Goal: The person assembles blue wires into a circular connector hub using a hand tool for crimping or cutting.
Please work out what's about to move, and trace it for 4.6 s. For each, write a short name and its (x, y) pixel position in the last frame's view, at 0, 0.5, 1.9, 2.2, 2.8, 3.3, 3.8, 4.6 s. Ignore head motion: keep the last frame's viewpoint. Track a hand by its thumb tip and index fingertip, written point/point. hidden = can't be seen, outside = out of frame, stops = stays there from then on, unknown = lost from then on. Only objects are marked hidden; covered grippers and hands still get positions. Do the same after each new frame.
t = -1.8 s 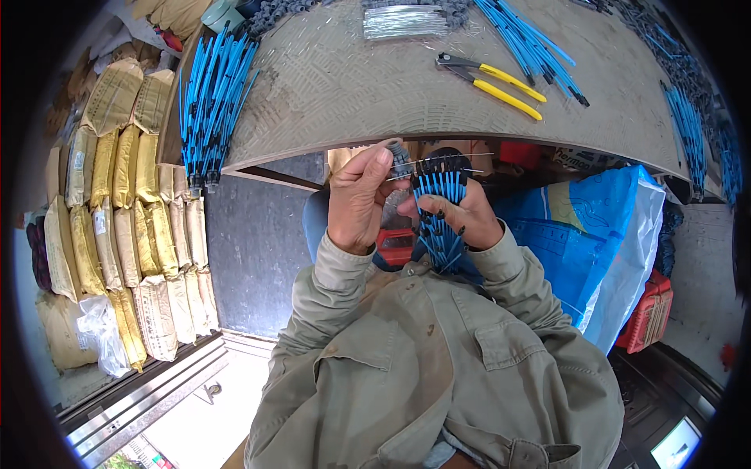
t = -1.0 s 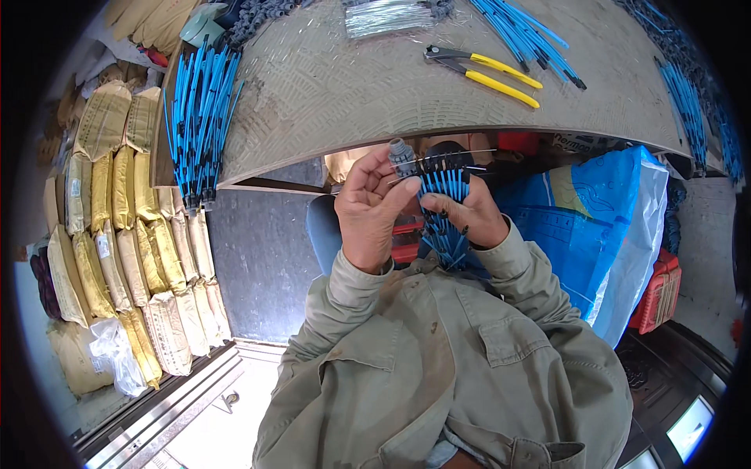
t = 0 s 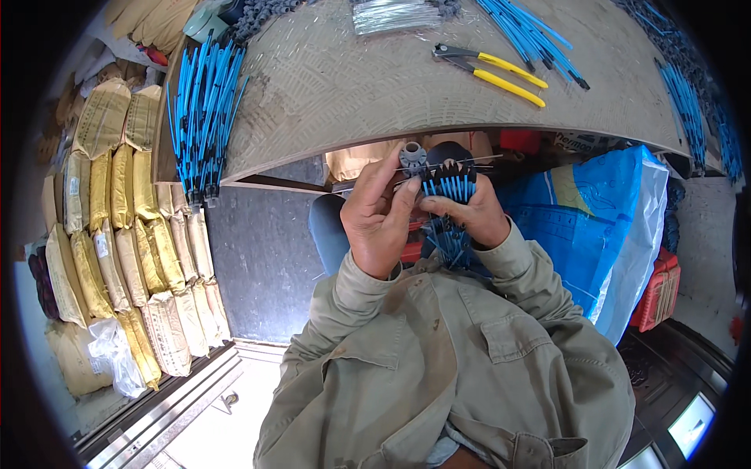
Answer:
gray circular slotted hub: (413, 158) (411, 161) (393, 167) (390, 169) (394, 172) (397, 180) (407, 197) (400, 207)
bundle of blue ribs strung on wire: (448, 211) (448, 211) (434, 215) (434, 216) (439, 211) (439, 221) (444, 233) (437, 238)
left hand: (410, 186)/(400, 148) (414, 191)/(397, 153) (393, 183)/(386, 159) (392, 185)/(385, 159) (394, 196)/(389, 166) (389, 199)/(401, 169) (398, 216)/(411, 184) (383, 217)/(405, 192)
right hand: (427, 204)/(420, 179) (430, 202)/(420, 178) (469, 165)/(464, 161) (466, 170)/(466, 152) (420, 205)/(421, 178) (424, 211)/(422, 191) (433, 218)/(423, 190) (426, 214)/(415, 201)

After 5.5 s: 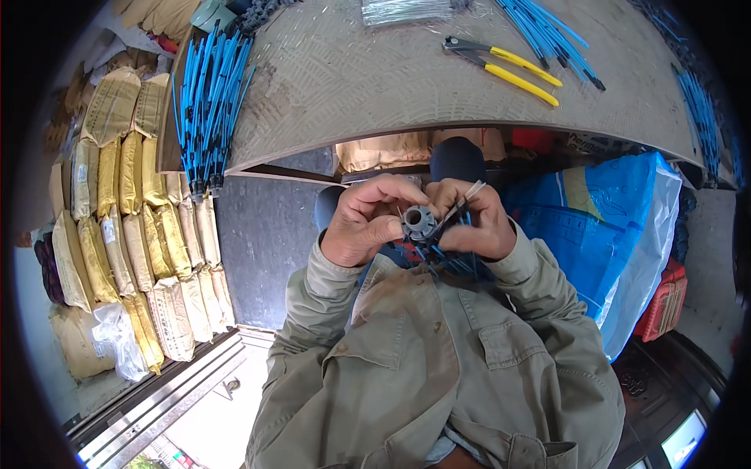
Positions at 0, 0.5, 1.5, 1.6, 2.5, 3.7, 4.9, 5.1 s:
gray circular slotted hub: (418, 222) (419, 218) (448, 232) (449, 203) (395, 177) (378, 183) (365, 204) (363, 203)
bundle of blue ribs strung on wire: (446, 244) (446, 245) (457, 254) (462, 236) (424, 201) (412, 207) (406, 210) (404, 215)
left hand: (396, 219)/(413, 199) (398, 228)/(422, 201) (421, 239)/(465, 205) (423, 226)/(454, 179) (400, 195)/(395, 166) (390, 195)/(384, 165) (375, 212)/(378, 181) (373, 215)/(378, 181)
right hand: (438, 241)/(442, 222) (437, 241)/(442, 219) (456, 249)/(462, 230) (455, 236)/(464, 218) (421, 203)/(431, 191) (416, 207)/(420, 179) (420, 224)/(414, 201) (421, 215)/(414, 203)

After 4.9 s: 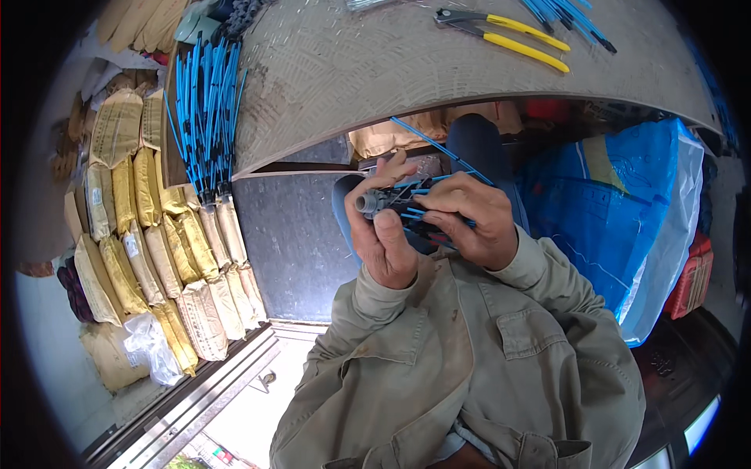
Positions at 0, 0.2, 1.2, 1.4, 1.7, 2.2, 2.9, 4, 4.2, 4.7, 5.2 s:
gray circular slotted hub: (372, 203) (370, 202) (411, 262) (380, 269) (362, 261) (368, 257) (316, 234) (320, 255) (315, 252) (311, 255) (336, 289)
bundle of blue ribs strung on wire: (417, 205) (416, 210) (462, 249) (440, 247) (417, 248) (423, 259) (348, 252) (327, 267) (322, 266) (319, 270) hidden
yellow-handled cutting pliers: (498, 32) (498, 32) (498, 32) (498, 32) (498, 32) (498, 32) (492, 24) (376, 196) (350, 191) (354, 206) (399, 273)
left hand: (383, 212)/(385, 178) (380, 215)/(384, 178) (450, 246)/(428, 234) (421, 253)/(398, 245) (392, 243)/(368, 239) (398, 241)/(374, 233) (332, 228)/(315, 223) (336, 250)/(315, 241) (332, 246)/(309, 239) (331, 252)/(304, 241) (377, 324)/(353, 266)
right hand: (433, 218)/(424, 195) (434, 208)/(425, 196) (477, 226)/(485, 218) (452, 148)/(447, 148) (415, 226)/(400, 219) (424, 226)/(424, 215) (486, 67)/(493, 60) (378, 179)/(371, 177) (348, 152)/(333, 169) (368, 185)/(353, 176) (433, 299)/(413, 265)

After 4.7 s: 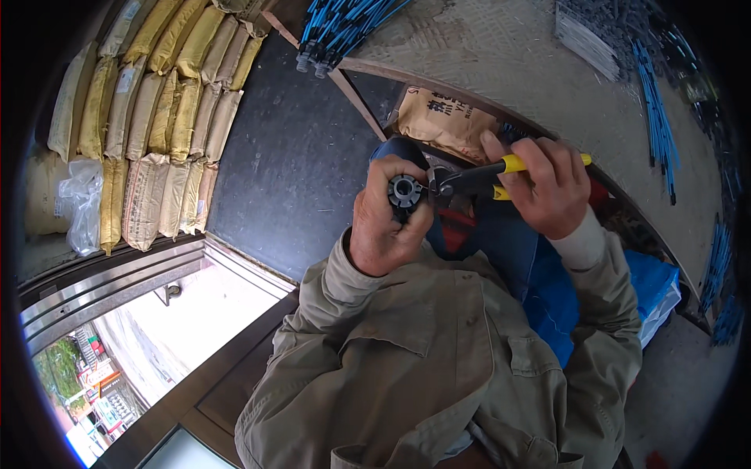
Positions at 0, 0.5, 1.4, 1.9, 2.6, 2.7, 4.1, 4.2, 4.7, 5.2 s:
gray circular slotted hub: (404, 190) (417, 242) (428, 227) (429, 216) (433, 208) (443, 210) (372, 235) (373, 237) (365, 219) (382, 207)
bundle of blue ribs strung on wire: (402, 211) hidden hidden hidden hidden hidden (404, 234) (402, 236) (399, 223) (404, 217)
yellow-handled cutting pliers: (495, 176) (496, 259) (506, 254) (496, 220) (501, 214) (507, 223) (493, 165) (484, 194) (470, 186) (494, 207)
left hand: (423, 200)/(416, 172) (440, 300)/(459, 229) (449, 283)/(478, 223) (466, 261)/(465, 198) (462, 254)/(469, 193) (466, 261)/(478, 196) (434, 244)/(425, 215) (435, 244)/(427, 215) (428, 228)/(420, 206) (431, 215)/(426, 196)
right hand: (509, 168)/(513, 153) (520, 298)/(498, 259) (549, 308)/(512, 257) (523, 240)/(511, 207) (510, 240)/(527, 215) (521, 260)/(536, 230) (435, 237)/(439, 206) (437, 236)/(445, 208) (477, 205)/(478, 183) (509, 198)/(502, 179)

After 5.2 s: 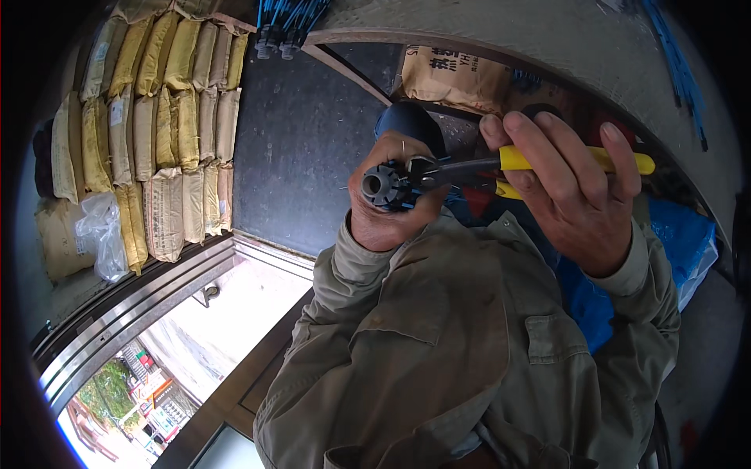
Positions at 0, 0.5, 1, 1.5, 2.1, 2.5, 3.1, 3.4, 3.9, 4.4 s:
gray circular slotted hub: (379, 185) (371, 185) (392, 193) (384, 192) (380, 188) (392, 222) (403, 227) (397, 216) (407, 213) (407, 192)
bundle of blue ribs strung on wire: (405, 192) (394, 191) (412, 199) (406, 198) (401, 196) (417, 223) (426, 228) (420, 216) (428, 213) hidden
yellow-handled cutting pliers: (499, 170) (464, 189) (489, 164) (492, 171) (477, 179) (490, 241) (508, 253) (506, 239) (504, 209) (487, 193)
left hand: (436, 185)/(425, 165) (431, 192)/(414, 173) (438, 199)/(428, 185) (438, 197)/(423, 183) (425, 193)/(418, 177) (447, 268)/(447, 193) (447, 280)/(461, 206) (448, 271)/(454, 192) (467, 253)/(458, 183) (468, 236)/(451, 176)
right hand: (520, 156)/(505, 135) (512, 197)/(507, 173) (505, 129)/(504, 126) (516, 150)/(504, 138) (509, 156)/(497, 141) (534, 266)/(521, 233) (558, 290)/(520, 239) (548, 250)/(537, 194) (544, 211)/(531, 173) (528, 205)/(539, 180)

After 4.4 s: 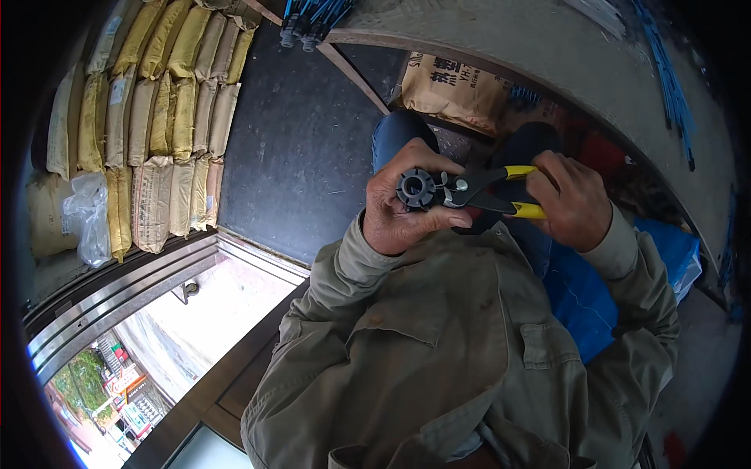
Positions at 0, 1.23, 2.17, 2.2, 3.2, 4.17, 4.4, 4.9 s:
gray circular slotted hub: (415, 188) (400, 196) (379, 147) (329, 130) hidden hidden hidden hidden
bundle of blue ribs strung on wire: hidden (444, 212) (418, 192) (395, 176) (438, 214) (435, 237) (416, 241) (418, 235)
yellow-handled cutting pliers: (493, 191) (503, 195) (546, 127) (554, 97) (588, 53) stops
left hand: (470, 233)/(459, 175) (421, 241)/(431, 169) (408, 199)/(416, 127) (350, 178)/(375, 114) (373, 173)/(402, 171) (415, 209)/(408, 198) (391, 196)/(387, 181) (370, 184)/(366, 172)
right hand: (524, 211)/(536, 187) (517, 222)/(518, 203) (564, 162)/(568, 131) (575, 132)/(581, 105) (451, 225)/(427, 204) (462, 248)/(448, 218) (477, 309)/(466, 293) (469, 256)/(477, 252)

